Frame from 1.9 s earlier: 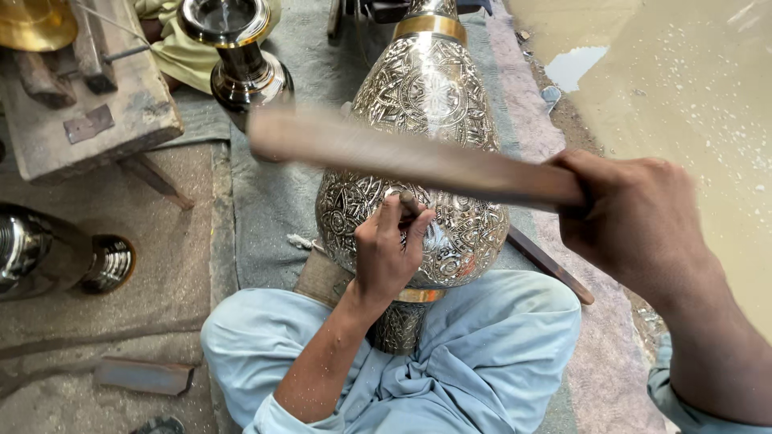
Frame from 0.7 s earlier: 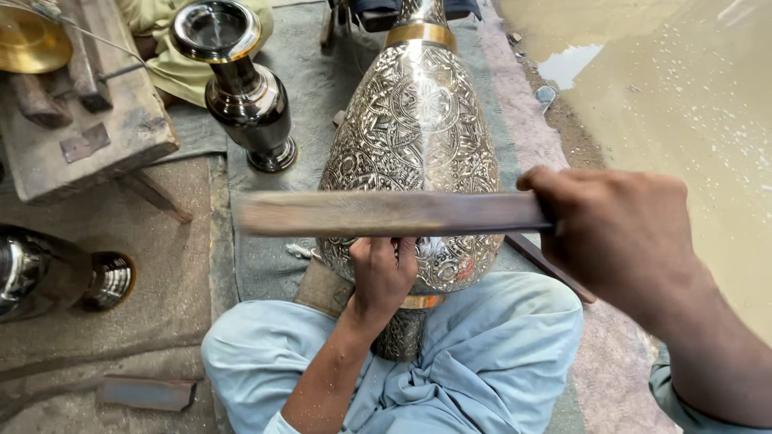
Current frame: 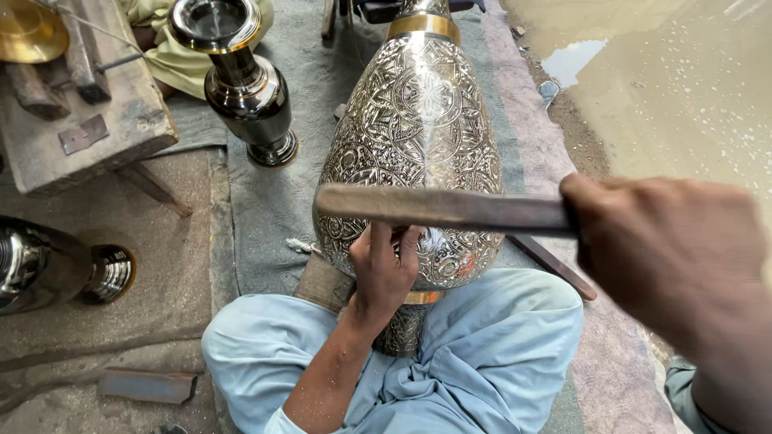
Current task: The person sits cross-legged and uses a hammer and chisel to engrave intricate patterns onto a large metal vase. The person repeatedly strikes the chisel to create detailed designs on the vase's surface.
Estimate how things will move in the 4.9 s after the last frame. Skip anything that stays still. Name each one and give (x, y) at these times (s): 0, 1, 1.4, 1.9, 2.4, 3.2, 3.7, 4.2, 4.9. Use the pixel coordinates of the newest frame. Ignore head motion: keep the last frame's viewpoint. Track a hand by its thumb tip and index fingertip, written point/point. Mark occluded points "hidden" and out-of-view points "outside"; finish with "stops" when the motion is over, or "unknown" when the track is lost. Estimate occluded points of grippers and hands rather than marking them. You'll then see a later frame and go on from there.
flat wooden mallet stick: (464, 210) (459, 221) (461, 226) (455, 222) (387, 253) (458, 227) (395, 289) (612, 192) (585, 200)
small metal chisel: (398, 234) (396, 250) (394, 251) (393, 251) (394, 252) (397, 254) (394, 233) hidden hidden
left hand: (416, 224)/(403, 214) (407, 228)/(394, 211) (410, 228)/(399, 216) (411, 231)/(394, 217) (411, 234)/(399, 218) (416, 229)/(402, 219) (418, 239)/(401, 232) (304, 283)/(307, 276) (348, 212)/(351, 215)
right hand: (595, 225)/(612, 222) (588, 227)/(573, 191) (596, 231)/(608, 227) (583, 232)/(589, 205) (524, 248)/(508, 200) (565, 221)/(590, 215) (538, 228)/(519, 202) (555, 225)/(561, 223) (537, 247)/(541, 249)

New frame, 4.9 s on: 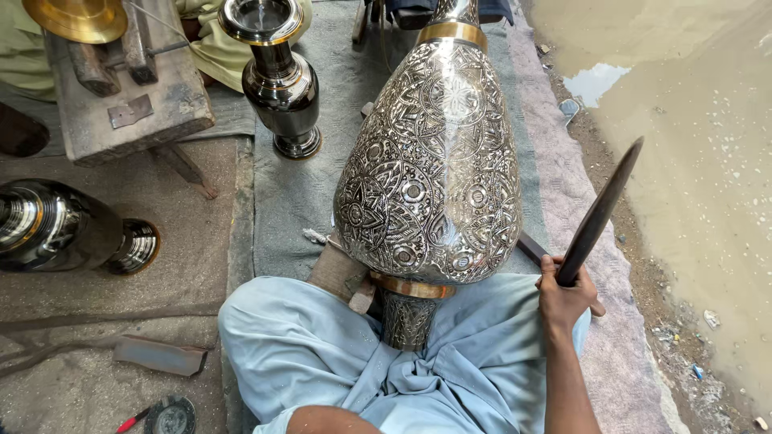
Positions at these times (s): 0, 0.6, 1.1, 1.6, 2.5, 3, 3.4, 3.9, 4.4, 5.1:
flat wooden mallet stick: (598, 215) (596, 200) (546, 188) (556, 185) (604, 308) (674, 292) (706, 336) (560, 370) (433, 300) (442, 307)
small metal chisel: hidden hidden hidden hidden (385, 241) (428, 239) (415, 265) (438, 287) hidden hidden
large engraved silver vase: (431, 165) (431, 165) (420, 179) (432, 186) (439, 189) stops
left hand: (370, 202)/(373, 205) (339, 223)/(346, 232) (352, 205)/(359, 210) (335, 208)/(354, 213) (404, 239)/(391, 228) (446, 249)/(435, 237) (444, 258)/(427, 254) (457, 262)/(452, 260) (462, 271)/(452, 253) (446, 262)/(444, 250)
right hand: (547, 258)/(552, 261) (539, 231)/(540, 239) (501, 208)/(496, 215) (514, 221)/(505, 217) (548, 297)/(555, 305) (583, 308)/(592, 316) (620, 310)/(638, 324) (560, 294)/(575, 285) (567, 296)/(583, 284) (596, 297)/(600, 288)

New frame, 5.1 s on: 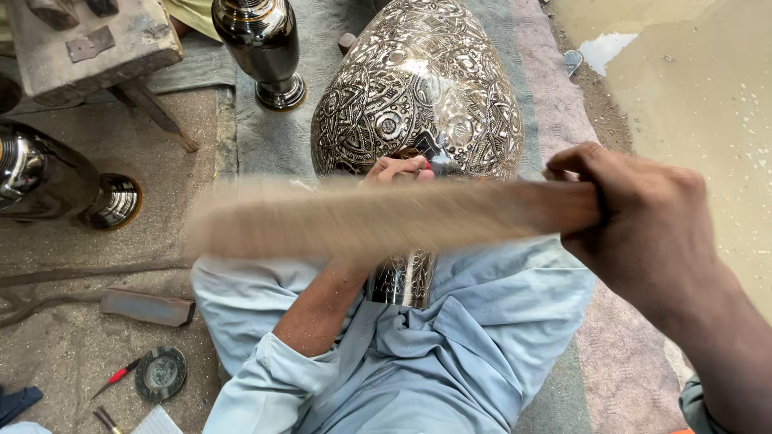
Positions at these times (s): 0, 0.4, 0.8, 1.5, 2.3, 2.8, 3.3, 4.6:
flat wooden mallet stick: (410, 217) (418, 230) (445, 191) (422, 192) (377, 242) (400, 212) (431, 197) (439, 148)
left hand: (421, 183)/(417, 167) (427, 179)/(417, 164) (421, 184)/(419, 163) (426, 188)/(421, 162) (428, 191)/(418, 175) (424, 181)/(412, 174) (417, 176)/(415, 161) (428, 159)/(416, 152)
right hand: (573, 192)/(576, 179) (564, 204)/(565, 182) (568, 191)/(588, 177) (563, 187)/(574, 188) (533, 198)/(538, 177) (555, 187)/(557, 180) (555, 183)/(557, 173) (535, 147)/(537, 127)

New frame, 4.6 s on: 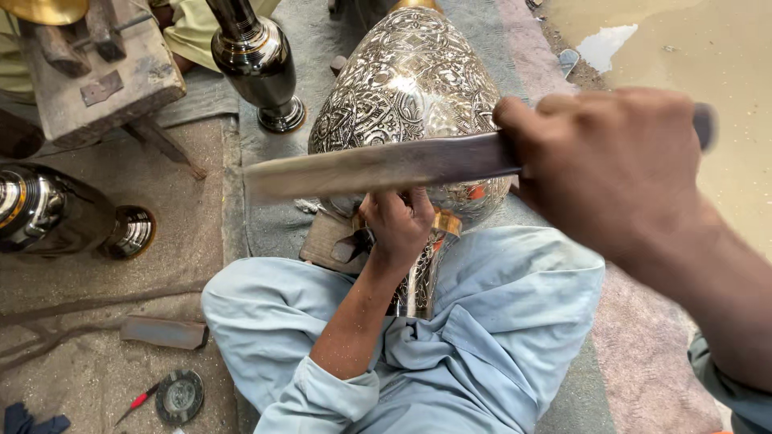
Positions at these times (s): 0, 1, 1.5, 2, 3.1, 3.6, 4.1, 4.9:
flat wooden mallet stick: (422, 163) (423, 158) (419, 167) (414, 164) (463, 139) (508, 121) (474, 164) (549, 123)
left hand: (417, 173)/(405, 167) (421, 168)/(407, 161) (419, 174)/(411, 167) (415, 177)/(411, 171) (428, 176)/(416, 163) (424, 181)/(415, 168) (429, 181)/(419, 168) (430, 178)/(421, 166)
right hand: (515, 155)/(514, 135) (539, 150)/(519, 133) (540, 131)/(541, 117) (554, 161)/(537, 135) (534, 154)/(534, 149) (566, 166)/(558, 157) (562, 166)/(551, 153) (559, 164)/(560, 147)

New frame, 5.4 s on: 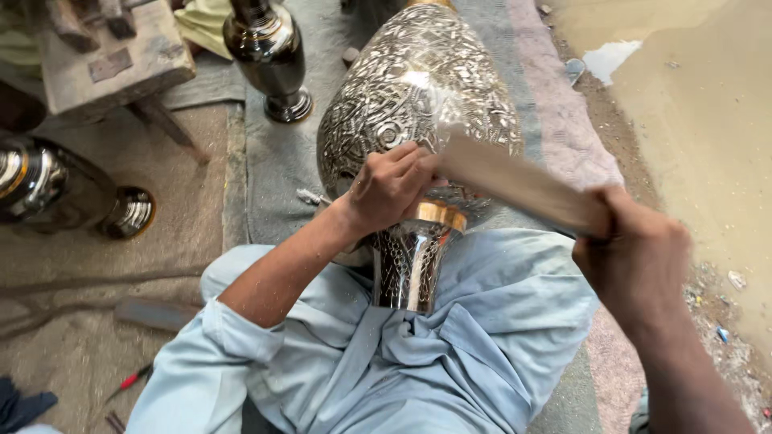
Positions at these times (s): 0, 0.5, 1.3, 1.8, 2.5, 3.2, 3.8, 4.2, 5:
flat wooden mallet stick: (525, 187) (516, 205) (466, 195) (463, 189) (453, 176) (461, 174) (455, 182) (463, 194) (589, 129)
small metal chisel: (434, 166) (417, 161) hidden hidden hidden hidden hidden hidden (426, 160)
left hand: (441, 172)/(435, 161) (431, 175)/(421, 164) (419, 183)/(422, 173) (420, 181)/(417, 170) (429, 184)/(424, 169) (428, 187)/(422, 173) (416, 184)/(418, 171) (420, 187)/(425, 176) (430, 175)/(424, 159)
right hand: (596, 210)/(586, 201) (521, 265)/(542, 271) (572, 230)/(567, 199) (578, 211)/(565, 200) (567, 208)/(558, 194) (567, 211)/(566, 178) (566, 209)/(552, 198) (571, 211)/(559, 204) (568, 179)/(599, 174)

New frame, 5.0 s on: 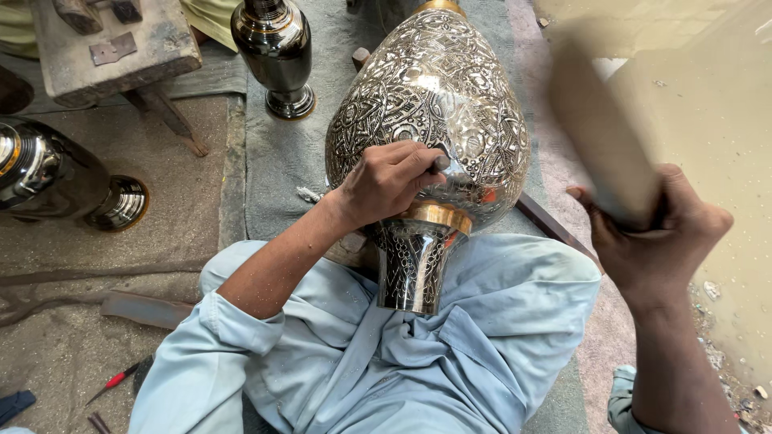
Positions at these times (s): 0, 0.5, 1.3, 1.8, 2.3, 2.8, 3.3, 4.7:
flat wooden mallet stick: (603, 139) (688, 214) (491, 178) (690, 227) (685, 223) (507, 183) (694, 231) (671, 180)
small metal chisel: (440, 163) (440, 166) (447, 170) (452, 172) (455, 174) (450, 171) (445, 168) (451, 173)
left hand: (443, 177)/(439, 162) (444, 180)/(439, 162) (448, 182)/(444, 165) (448, 183)/(446, 164) (449, 185)/(448, 165) (449, 186)/(453, 168) (445, 180)/(444, 160) (448, 186)/(449, 164)
right hand: (581, 186)/(612, 182) (578, 195)/(589, 178) (578, 216)/(578, 200) (578, 215)/(582, 204) (577, 220)/(582, 202) (564, 224)/(560, 207) (594, 196)/(596, 189) (580, 219)/(578, 192)

